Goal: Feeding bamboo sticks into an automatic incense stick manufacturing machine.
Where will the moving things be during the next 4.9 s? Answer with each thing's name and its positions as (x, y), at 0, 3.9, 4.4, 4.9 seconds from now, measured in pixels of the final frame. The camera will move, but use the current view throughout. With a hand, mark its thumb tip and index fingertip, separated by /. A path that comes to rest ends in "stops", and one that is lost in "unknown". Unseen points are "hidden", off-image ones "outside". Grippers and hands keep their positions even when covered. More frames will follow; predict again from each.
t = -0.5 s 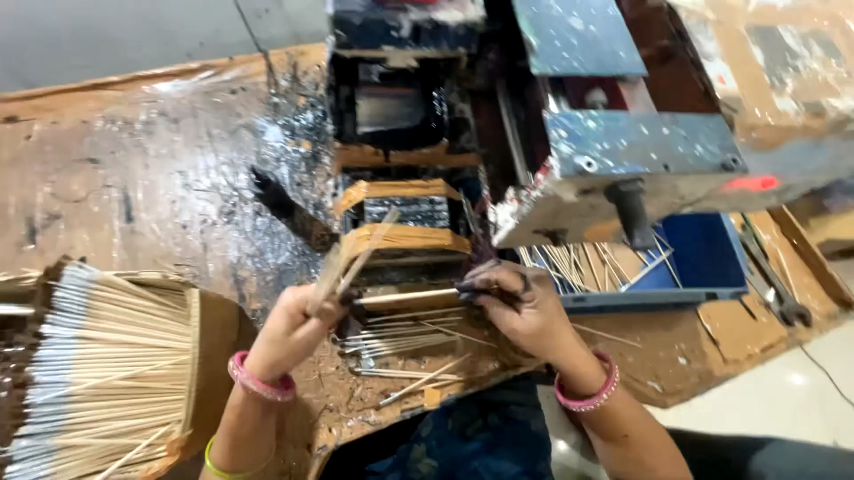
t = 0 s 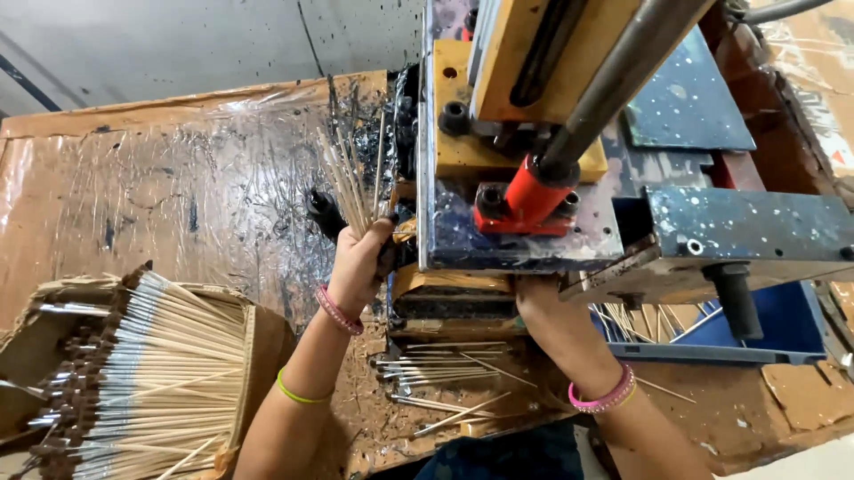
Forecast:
bunch of thin wooden-handled brushes: (350, 184) (336, 357) (320, 353) (325, 358)
left hand: (387, 221)/(379, 239) (375, 361)/(376, 380) (362, 360)/(364, 372) (363, 361)/(368, 374)

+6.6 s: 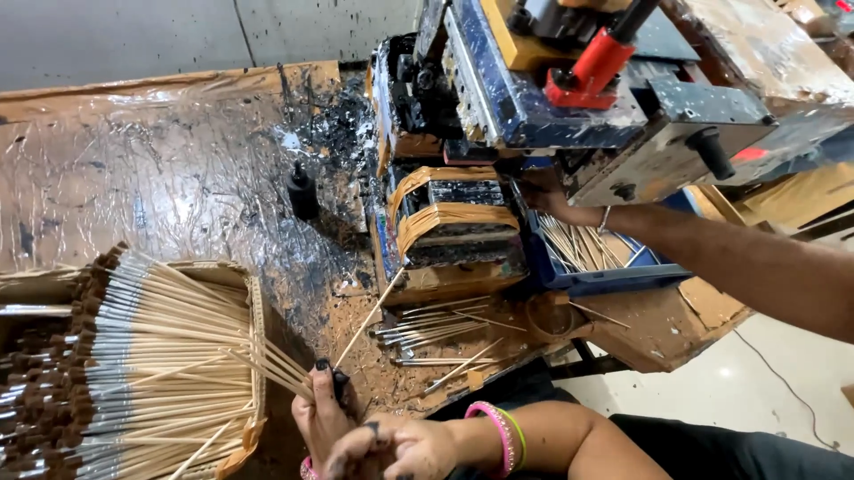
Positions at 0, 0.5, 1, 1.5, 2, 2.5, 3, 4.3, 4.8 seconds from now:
bunch of thin wooden-handled brushes: (280, 369) (285, 363) (291, 365) (295, 364) (293, 363) (291, 363) (292, 367) hidden (327, 351)
right hand: (396, 466)/(348, 478) (412, 450)/(380, 435) (420, 429)/(400, 409) (428, 420)/(414, 403) (432, 415)/(419, 402) (434, 409)/(423, 396) (481, 349)/(482, 332) (628, 374)/(675, 369) (626, 350)/(665, 338)

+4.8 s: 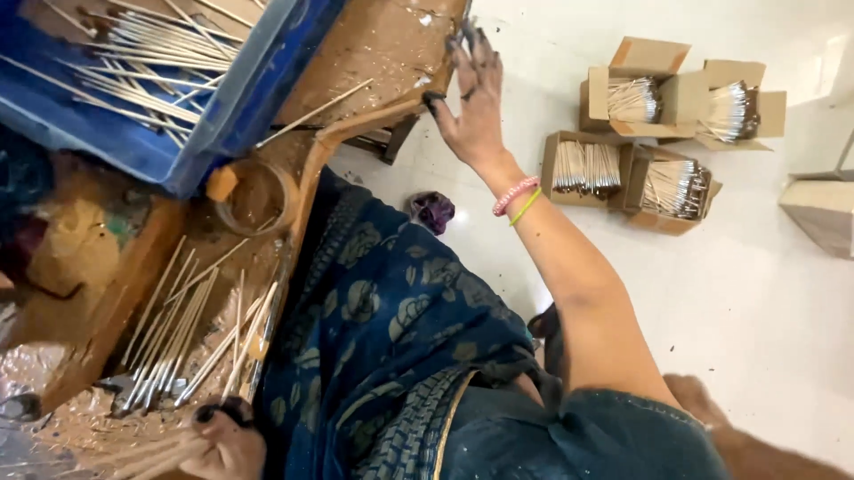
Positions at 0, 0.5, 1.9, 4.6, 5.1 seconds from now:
bunch of thin wooden-handled brushes: (147, 457) (265, 394) (396, 202) hidden (324, 298)
purple rag: (431, 211) hidden hidden (464, 180) (439, 297)
left hand: (211, 405)/(229, 410) (290, 386)/(307, 391) (374, 231)/(363, 226) unknown
right hand: (430, 102)/(455, 44) (379, 218)/(362, 190) (385, 154)/(401, 155) (461, 190)/(473, 173) (427, 310)/(425, 295)

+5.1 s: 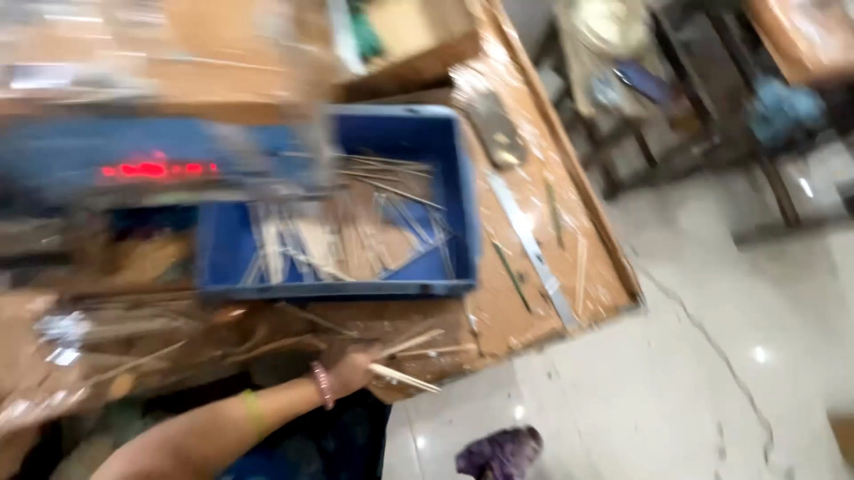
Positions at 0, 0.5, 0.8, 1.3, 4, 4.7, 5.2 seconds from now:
bunch of thin wooden-handled brushes: (404, 360) outside outside outside outside (250, 468) (223, 441)
purple rag: (499, 455) (446, 427) (425, 363) (296, 274) (244, 300) stops
left hand: (369, 363)/(380, 357) outside outside (142, 410)/(149, 411) outside (261, 474)/(258, 458) (238, 435)/(236, 432)
right hand: (473, 451)/(486, 439) (425, 445)/(417, 414) (443, 415)/(431, 377) (272, 282)/(269, 260) (404, 440)/(402, 430) (399, 373)/(381, 361) (390, 370)/(386, 365)

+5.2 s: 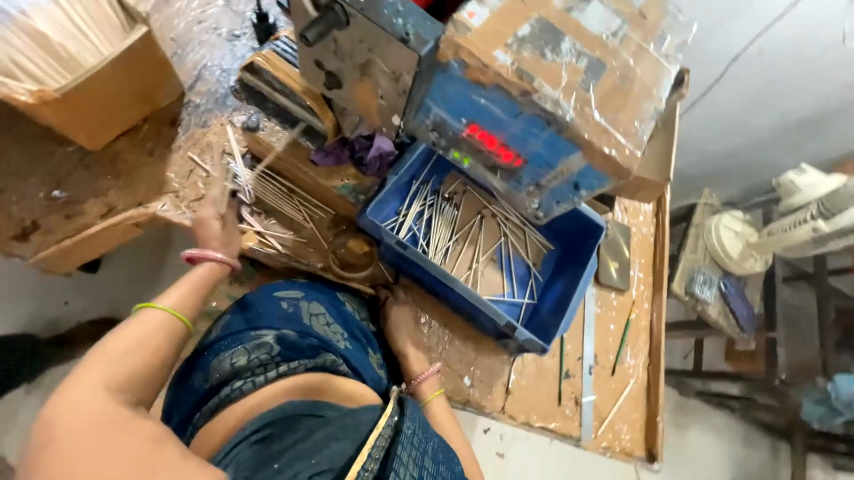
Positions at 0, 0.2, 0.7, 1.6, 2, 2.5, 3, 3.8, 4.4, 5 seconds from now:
bunch of thin wooden-handled brushes: (220, 189) (200, 178) (237, 172) (188, 110) (153, 96) stops
roll of brown tape: (352, 252) (352, 252) (352, 252) (352, 252) (259, 180) (320, 126) hidden hidden hidden (267, 196)
left hand: (234, 199)/(230, 191) (201, 189)/(199, 180) (220, 182)/(217, 177) (150, 117)/(142, 118) (182, 120)/(228, 113) (241, 48)/(248, 53) outside outside outside (242, 120)/(292, 140)
right hand: (385, 298)/(379, 289) (384, 286)/(389, 291) (358, 282)/(366, 271) (318, 251)/(328, 251) (233, 179)/(269, 171) (316, 125)/(326, 124) (423, 146)/(433, 136) (428, 143)/(445, 136) (427, 117)/(448, 109) (264, 165)/(281, 157)

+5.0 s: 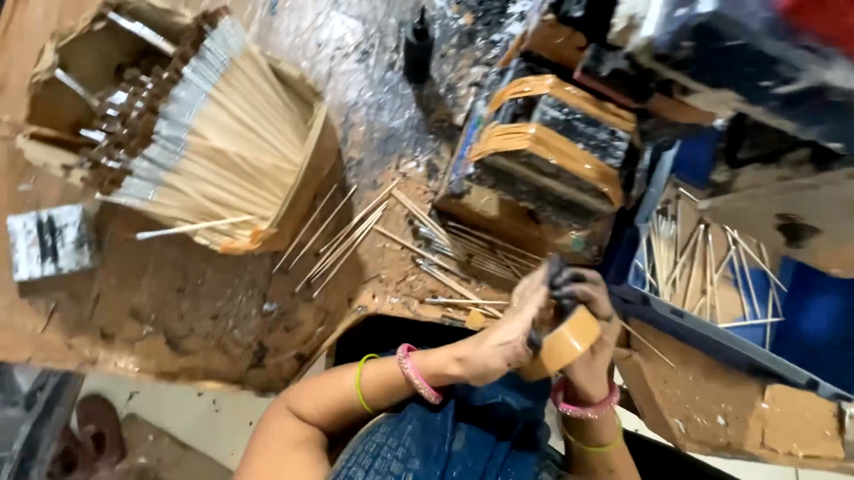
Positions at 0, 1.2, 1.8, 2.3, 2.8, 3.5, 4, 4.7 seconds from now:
bunch of thin wooden-handled brushes: (340, 240) (356, 241) (408, 251) (449, 260) (524, 261) (497, 19) (495, 23) (413, 184)
single wooden-handled brush: hidden hidden hidden (484, 252) (577, 268) hidden hidden hidden
roll of brown tape: (563, 343) hidden hidden (622, 324) stops
left hand: (519, 268)/(540, 246) (359, 244)/(363, 239) unknown
right hand: (554, 310)/(560, 288) (590, 347)/(611, 332) (784, 272)/outside (800, 288)/outside (620, 276)/(624, 266) (648, 186)/(662, 163) (635, 187)/(660, 163) (676, 321)/(699, 309)

